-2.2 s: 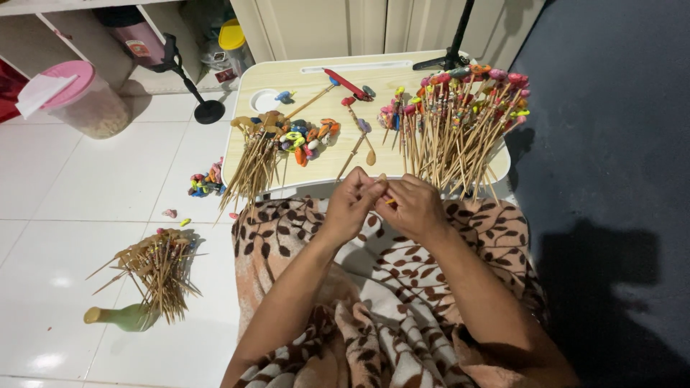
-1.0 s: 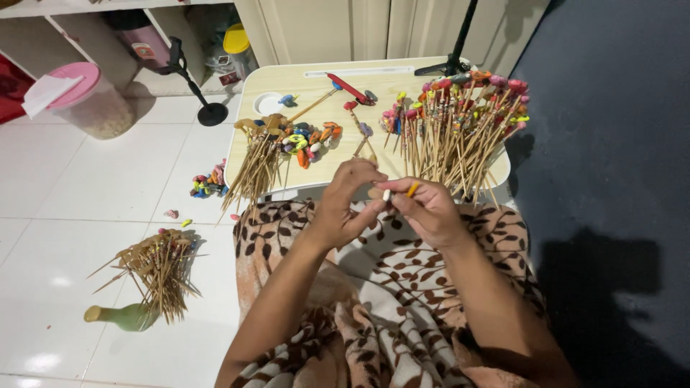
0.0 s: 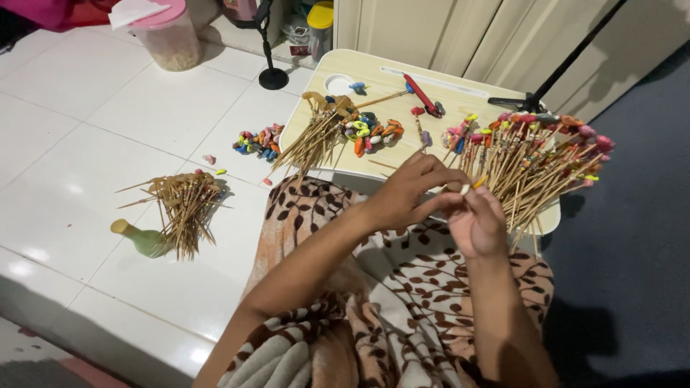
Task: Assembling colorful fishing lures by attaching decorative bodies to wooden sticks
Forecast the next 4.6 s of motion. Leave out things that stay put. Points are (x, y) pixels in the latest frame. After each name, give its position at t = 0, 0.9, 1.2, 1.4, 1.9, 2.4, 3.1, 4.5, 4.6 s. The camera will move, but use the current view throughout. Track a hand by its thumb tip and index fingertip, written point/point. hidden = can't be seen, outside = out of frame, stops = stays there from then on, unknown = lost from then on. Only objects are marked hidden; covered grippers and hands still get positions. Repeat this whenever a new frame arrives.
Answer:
small yellow tool: (479, 183) (495, 175) (491, 180) (477, 187) (481, 207) (485, 224) (492, 221) hidden hidden
purple and white rubber lure body: (465, 190) (474, 174) (467, 179) (456, 185) (458, 203) (453, 217) (463, 198) stops
wooden stick with bulb tip: (397, 170) (293, 151) hidden hidden hidden hidden hidden hidden hidden
left hand: (457, 199)/(465, 181) (339, 118)/(336, 112) (361, 119)/(357, 111) (434, 184)/(433, 169) (458, 214)/(455, 203) (451, 215)/(446, 206) (456, 198)/(458, 194) stops
right hand: (465, 190)/(460, 189) (477, 174)/(478, 173) (470, 179)/(473, 177) (458, 184)/(460, 181) (461, 206)/(456, 201) (464, 215)/(452, 220) (457, 207)/(462, 200) (464, 203)/(463, 192) (465, 204)/(465, 195)

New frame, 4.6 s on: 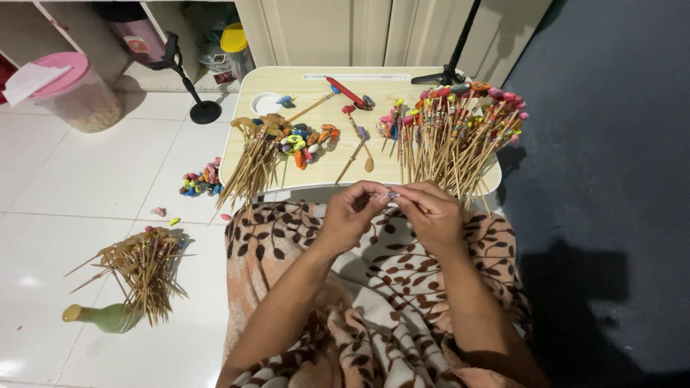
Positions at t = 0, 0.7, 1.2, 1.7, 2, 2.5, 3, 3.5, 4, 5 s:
small yellow tool: hidden (429, 200) (434, 197) (436, 201) (437, 208) (434, 211) (429, 222) (434, 218) (433, 214) hidden
purple and white rubber lure body: (392, 195) (393, 195) (397, 193) (403, 194) (402, 196) (402, 194) (405, 201) stops
left hand: (388, 198)/(389, 193) (388, 198)/(391, 190) (395, 197)/(393, 179) (398, 198)/(399, 190) (402, 205)/(404, 192) (399, 202)/(400, 194) (405, 209)/(405, 200) (403, 209)/(398, 196) (405, 212)/(394, 190) (400, 208)/(398, 202)
right hand: (397, 197)/(393, 188) (396, 199)/(402, 193) (407, 192)/(404, 191) (413, 193)/(408, 191) (408, 198)/(405, 188) (406, 196)/(404, 192) (411, 197)/(405, 194) (408, 199)/(404, 194) (410, 195)/(405, 190) (407, 196)/(408, 195)

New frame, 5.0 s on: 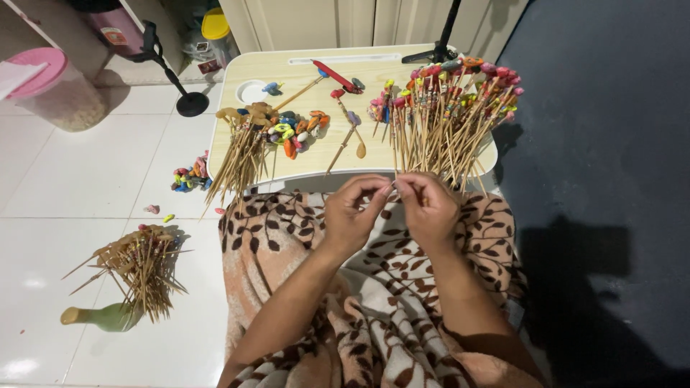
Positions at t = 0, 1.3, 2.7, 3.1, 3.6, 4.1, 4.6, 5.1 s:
small yellow tool: hidden (430, 197) (422, 189) (419, 188) (423, 181) (413, 180) (408, 201) (401, 198)
purple and white rubber lure body: (394, 183) (392, 185) (387, 180) (391, 178) (374, 164) (335, 144) (299, 126) (299, 126)
purple and white rubber lure body: (354, 117) (354, 117) (354, 117) (354, 117) (354, 117) (354, 117) (354, 117) (377, 161)
wooden stick with bulb tip: (342, 148) (342, 148) (342, 148) (342, 148) (342, 148) (342, 148) (344, 135) (373, 198)
left hand: (392, 191)/(390, 185) (397, 195)/(390, 179) (389, 191)/(380, 172) (383, 186)/(382, 175) (370, 174)/(367, 163) (312, 121)/(310, 121) (338, 145)/(337, 133) (377, 207)/(376, 194)
right hand: (398, 178)/(400, 177) (399, 188)/(399, 176) (398, 182)/(393, 172) (392, 184)/(389, 170) (401, 173)/(404, 158) (390, 175)/(395, 158) (386, 189)/(388, 177) (373, 188)/(379, 170)

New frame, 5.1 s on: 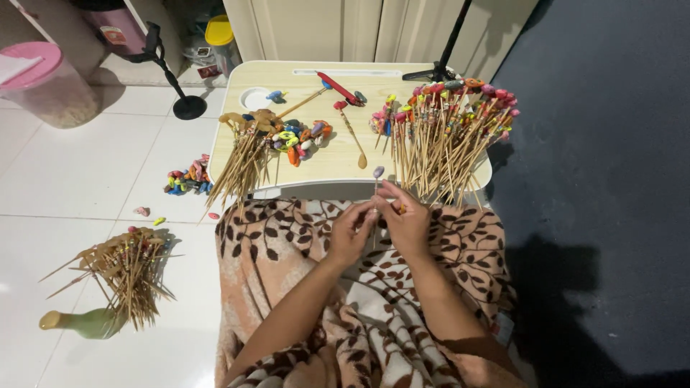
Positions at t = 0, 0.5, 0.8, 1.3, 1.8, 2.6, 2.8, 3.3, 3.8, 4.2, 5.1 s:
small yellow tool: (402, 209) (405, 212) (407, 213) (410, 216) (400, 209) (382, 196) (400, 198) (383, 202) (384, 203) (390, 208) (390, 215)
purple and white rubber lure body: (378, 172) (373, 188) (370, 199) (369, 201) (376, 200) (370, 195) (374, 195) (371, 198) (373, 197) (382, 204) (386, 208)
wooden stick with bulb tip: (375, 208) (380, 209) (384, 210) (384, 207) (393, 184) (401, 190) (395, 187) (398, 190) (429, 210) (435, 213) (419, 242)
left hand: (377, 217)/(377, 204) (371, 206)/(380, 195) (370, 204)/(376, 188) (371, 206)/(375, 195) (379, 208)/(377, 189) (373, 201)/(374, 185) (376, 202)/(377, 183) (372, 203)/(374, 186) (372, 202)/(377, 186) (378, 204)/(386, 190) (382, 215)/(392, 204)
right hand: (375, 198)/(382, 181) (378, 208)/(378, 205) (379, 213)/(383, 205) (395, 214)/(392, 207) (399, 204)/(393, 191) (392, 196)/(387, 196) (396, 196)/(397, 193) (393, 204)/(383, 201) (391, 204)/(383, 202) (396, 206)/(390, 207) (397, 216)/(390, 223)

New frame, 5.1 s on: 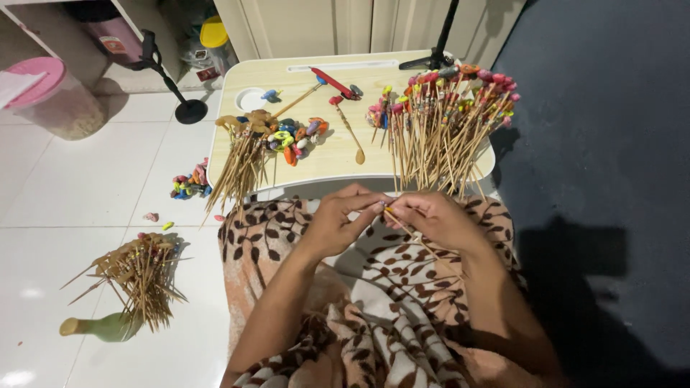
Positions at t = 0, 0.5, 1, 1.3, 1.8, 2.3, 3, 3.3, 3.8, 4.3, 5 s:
small yellow tool: (388, 210) (391, 203) (394, 196) hidden hidden hidden hidden (394, 205) (404, 196) (415, 188) (429, 175)
purple and white rubber lure body: (384, 204) (383, 200) (386, 192) (385, 201) (376, 196) (383, 196) (382, 196) (381, 196) (389, 192) (397, 199) (407, 177)
wooden stick with bulb tip: (416, 236) (435, 216) (435, 213) (423, 233) (396, 195) (426, 222) (405, 186) (409, 185) (379, 199) (344, 175) (230, 169)
left hand: (379, 211)/(388, 199) (383, 204)/(386, 192) (395, 205)/(394, 181) (393, 207)/(393, 181) (380, 202)/(380, 184) (394, 203)/(378, 189) (390, 197)/(386, 196) (391, 198)/(378, 199) (378, 188)/(369, 171) (398, 209)/(398, 191) (253, 130)/(248, 124)
right hand: (395, 211)/(388, 218) (392, 212)/(390, 196) (391, 197)/(392, 183) (389, 197)/(391, 189) (389, 207)/(385, 187) (387, 207)/(385, 185) (385, 199)/(400, 214) (384, 199)/(395, 204) (393, 198)/(383, 178) (402, 198)/(398, 193) (410, 179)/(410, 172)

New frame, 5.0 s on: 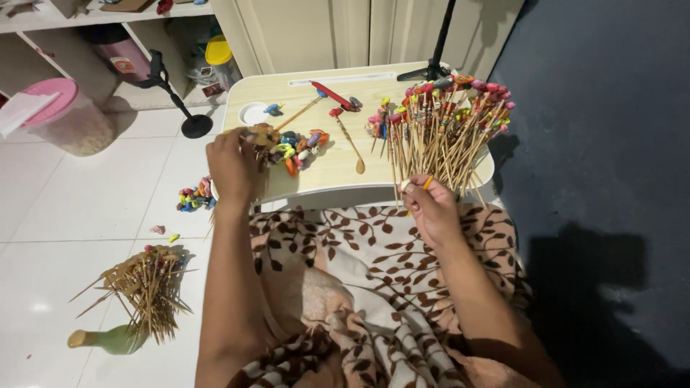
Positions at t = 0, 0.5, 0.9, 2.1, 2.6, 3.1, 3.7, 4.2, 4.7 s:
small yellow tool: (427, 183) (424, 186) hidden (420, 208) (421, 212) (450, 204) (431, 212) (421, 209) (422, 208)
purple and white rubber lure body: (405, 185) (402, 188) (390, 195) (388, 196) (398, 210) (382, 200) (389, 205) stops
left hand: (253, 139)/(247, 133) (283, 138)/(281, 133) (391, 205)/(384, 191) (390, 208)/(385, 191) (389, 218)/(391, 205) (372, 204)/(373, 196) (377, 209)/(378, 203) (387, 214)/(383, 200) (388, 212)/(386, 207)
right hand: (408, 187)/(408, 181) (403, 190)/(404, 183) (392, 198)/(393, 189) (398, 204)/(389, 196) (384, 225)/(395, 186) (415, 201)/(414, 191) (398, 208)/(396, 199) (393, 209)/(394, 201) (400, 204)/(399, 203)

